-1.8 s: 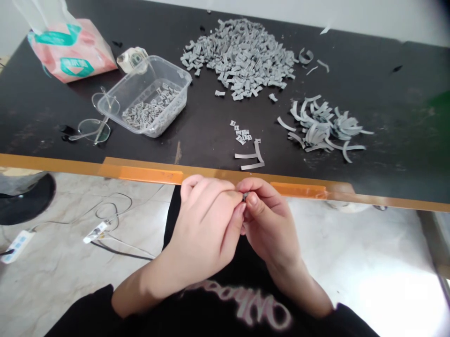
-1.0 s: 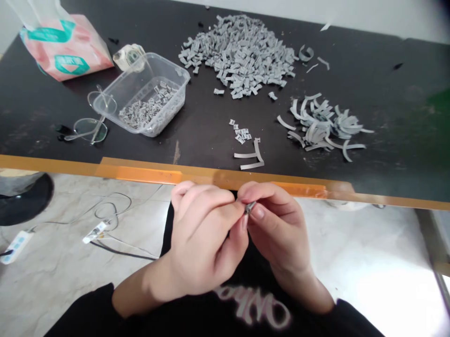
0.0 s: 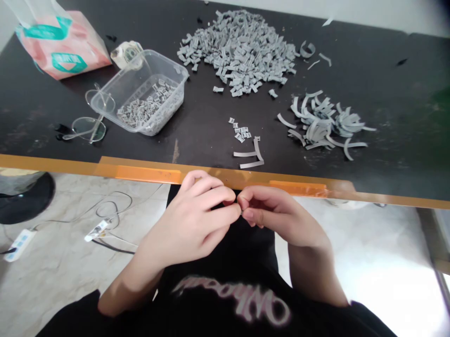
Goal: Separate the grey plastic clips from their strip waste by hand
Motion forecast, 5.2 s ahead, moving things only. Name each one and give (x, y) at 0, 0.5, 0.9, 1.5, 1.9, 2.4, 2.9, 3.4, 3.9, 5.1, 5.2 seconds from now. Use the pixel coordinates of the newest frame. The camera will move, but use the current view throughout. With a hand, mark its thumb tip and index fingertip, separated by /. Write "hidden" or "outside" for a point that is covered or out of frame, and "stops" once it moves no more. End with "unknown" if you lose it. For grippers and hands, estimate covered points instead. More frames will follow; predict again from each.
short grey strip: (244, 154) (244, 154) (244, 154) (244, 154) (242, 154) (267, 140) hidden hidden hidden (264, 226) (265, 226)
small grey buckle clip: hidden hidden hidden hidden hidden hidden (260, 187) (244, 195) (252, 210) (257, 216) (258, 216)
left hand: (230, 210)/(236, 218) (238, 206)/(243, 213) (238, 211)/(231, 225) (232, 181)/(233, 194) (226, 158)/(229, 162) (227, 120)/(227, 123) (253, 193)/(265, 180) (229, 196)/(246, 197) (238, 211)/(254, 208) (248, 220)/(254, 227) (249, 220)/(256, 229)
right hand: (238, 213)/(246, 218) (247, 201)/(247, 200) (242, 206)/(241, 207) (248, 96)/(256, 88) (239, 154)/(236, 158) (263, 142)/(259, 135) (280, 193)/(284, 187) (253, 207)/(265, 201) (250, 207)/(260, 205) (262, 214)/(262, 212) (261, 215)/(266, 209)

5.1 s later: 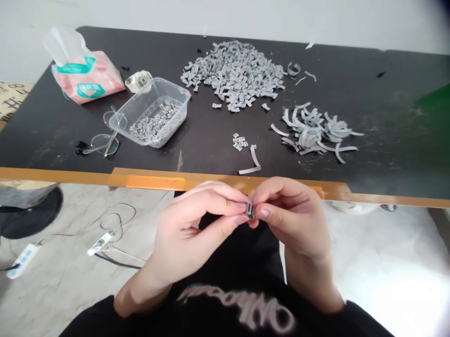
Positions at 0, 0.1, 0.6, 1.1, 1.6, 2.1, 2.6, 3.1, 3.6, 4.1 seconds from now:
short grey strip: (250, 210) (252, 210) (254, 208) (246, 202) (231, 191) (241, 186) (238, 193) (240, 193) (240, 197) (242, 201)
small grey buckle clip: (250, 210) (252, 210) (253, 207) (245, 203) (232, 189) (241, 192) (236, 195) (237, 196) (236, 198) (238, 202)
left hand: (244, 213)/(248, 218) (244, 214)/(249, 220) (245, 214)/(258, 221) (249, 209)/(240, 214) (234, 188)/(231, 184) (237, 193)/(239, 188) (237, 194)/(238, 196) (243, 196)/(239, 198) (242, 198)/(242, 199) (246, 202)/(244, 204)
right hand: (255, 208)/(255, 207) (254, 208)/(258, 205) (253, 203)/(257, 197) (246, 188)/(246, 202) (241, 204)/(234, 203) (242, 193)/(247, 199) (240, 197)/(246, 196) (252, 194)/(255, 197) (252, 199)/(255, 195) (256, 216)/(258, 217)

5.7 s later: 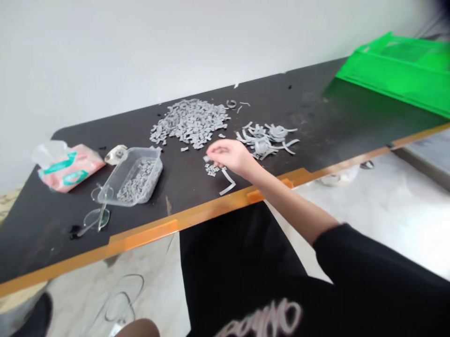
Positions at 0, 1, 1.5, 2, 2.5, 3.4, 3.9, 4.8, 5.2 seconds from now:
short grey strip: (228, 176) (228, 174) (228, 174) (229, 167) (226, 178) (213, 219) (218, 221) (216, 232) (214, 231)
small grey buckle clip: hidden hidden (226, 170) (226, 167) (221, 178) (203, 222) (206, 221) (212, 231) (209, 231)
right hand: (208, 157)/(207, 158) (230, 176)/(227, 178) (236, 175)/(229, 176) (227, 171)/(226, 174) (221, 192)/(222, 197) (222, 225)/(218, 215) (229, 229)/(226, 220) (229, 235)/(224, 227) (231, 229)/(225, 222)

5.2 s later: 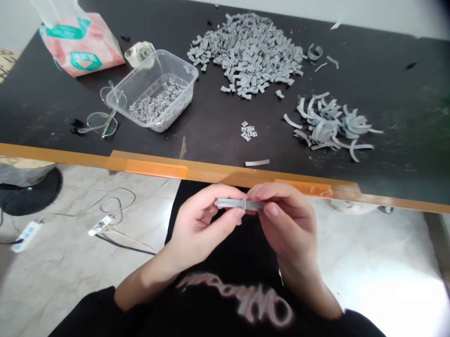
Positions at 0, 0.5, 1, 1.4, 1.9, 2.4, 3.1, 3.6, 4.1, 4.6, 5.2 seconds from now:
short grey strip: (240, 204) (245, 206) (239, 211) (239, 208) (238, 214) (238, 199) (235, 197) (240, 193) (242, 201) (239, 197) (240, 206)
small grey buckle clip: (244, 204) (247, 207) (249, 211) (248, 205) (248, 213) (243, 197) (235, 198) (239, 195) (241, 201) (236, 199) (239, 206)
left hand: (244, 209)/(249, 204) (248, 208)/(249, 208) (244, 216)/(253, 212) (243, 212)/(255, 204) (246, 217)/(261, 211) (237, 202)/(239, 200) (237, 199)/(240, 197) (238, 197)/(244, 200) (243, 203)/(248, 209) (239, 202)/(236, 211) (247, 209)/(233, 220)
right hand: (258, 209)/(258, 199) (267, 216)/(261, 214) (250, 210)/(253, 204) (251, 207)/(252, 203) (246, 211)/(257, 204) (247, 193)/(246, 200) (237, 206)/(238, 202) (239, 201)/(245, 197) (244, 201)/(252, 200) (254, 197)/(262, 196) (243, 205)/(241, 207)

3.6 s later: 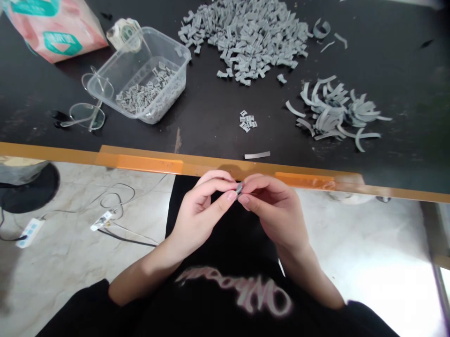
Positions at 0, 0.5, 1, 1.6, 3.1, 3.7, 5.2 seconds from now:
short grey strip: (238, 189) (241, 198) (237, 194) (238, 202) hidden hidden hidden
short grey strip: (257, 154) (257, 154) (257, 154) (257, 154) (254, 155) (250, 153) (246, 183)
small grey buckle clip: (238, 191) (240, 198) (234, 196) (238, 202) hidden hidden hidden
small grey buckle clip: hidden hidden hidden hidden hidden (245, 140) (245, 182)
left hand: (237, 194)/(243, 196) (242, 200)/(247, 206) (238, 198)/(234, 208) (246, 206)/(231, 217) (230, 147)/(235, 142) (242, 141)/(243, 142) (246, 191)/(240, 184)
right hand: (238, 197)/(244, 193) (243, 198)/(252, 196) (254, 192)/(262, 191) (243, 201)/(240, 203) (251, 153)/(246, 151) (253, 153)/(244, 153) (260, 194)/(246, 188)

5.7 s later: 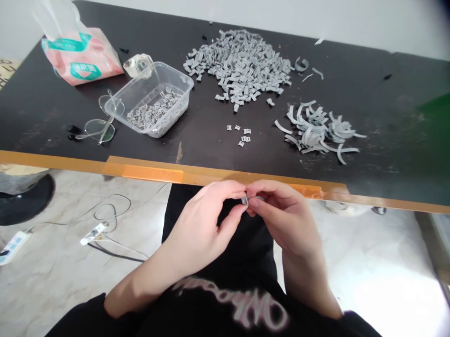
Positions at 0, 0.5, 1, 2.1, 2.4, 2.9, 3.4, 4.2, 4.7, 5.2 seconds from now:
short grey strip: (245, 199) (244, 196) (238, 195) (239, 205) (234, 205) (231, 201) (228, 198) (236, 196) (241, 196) (243, 189)
small grey buckle clip: (245, 199) (242, 197) (235, 195) (244, 207) (241, 206) (235, 201) (230, 198) (236, 197) (241, 196) (243, 190)
left hand: (238, 205)/(247, 193) (234, 201)/(248, 194) (230, 199)/(236, 185) (244, 210)/(240, 189) (233, 210)/(241, 193) (236, 210)/(250, 194) (229, 200)/(238, 190) (239, 201)/(233, 182) (237, 200)/(234, 183) (228, 197)/(243, 177)
right hand: (248, 202)/(247, 190) (248, 196)/(242, 186) (254, 192)/(249, 185) (251, 217)/(252, 214) (240, 212)/(248, 205) (237, 202)/(237, 192) (232, 202)/(235, 193) (242, 206)/(247, 201) (241, 204)/(246, 202) (240, 196)/(244, 185)

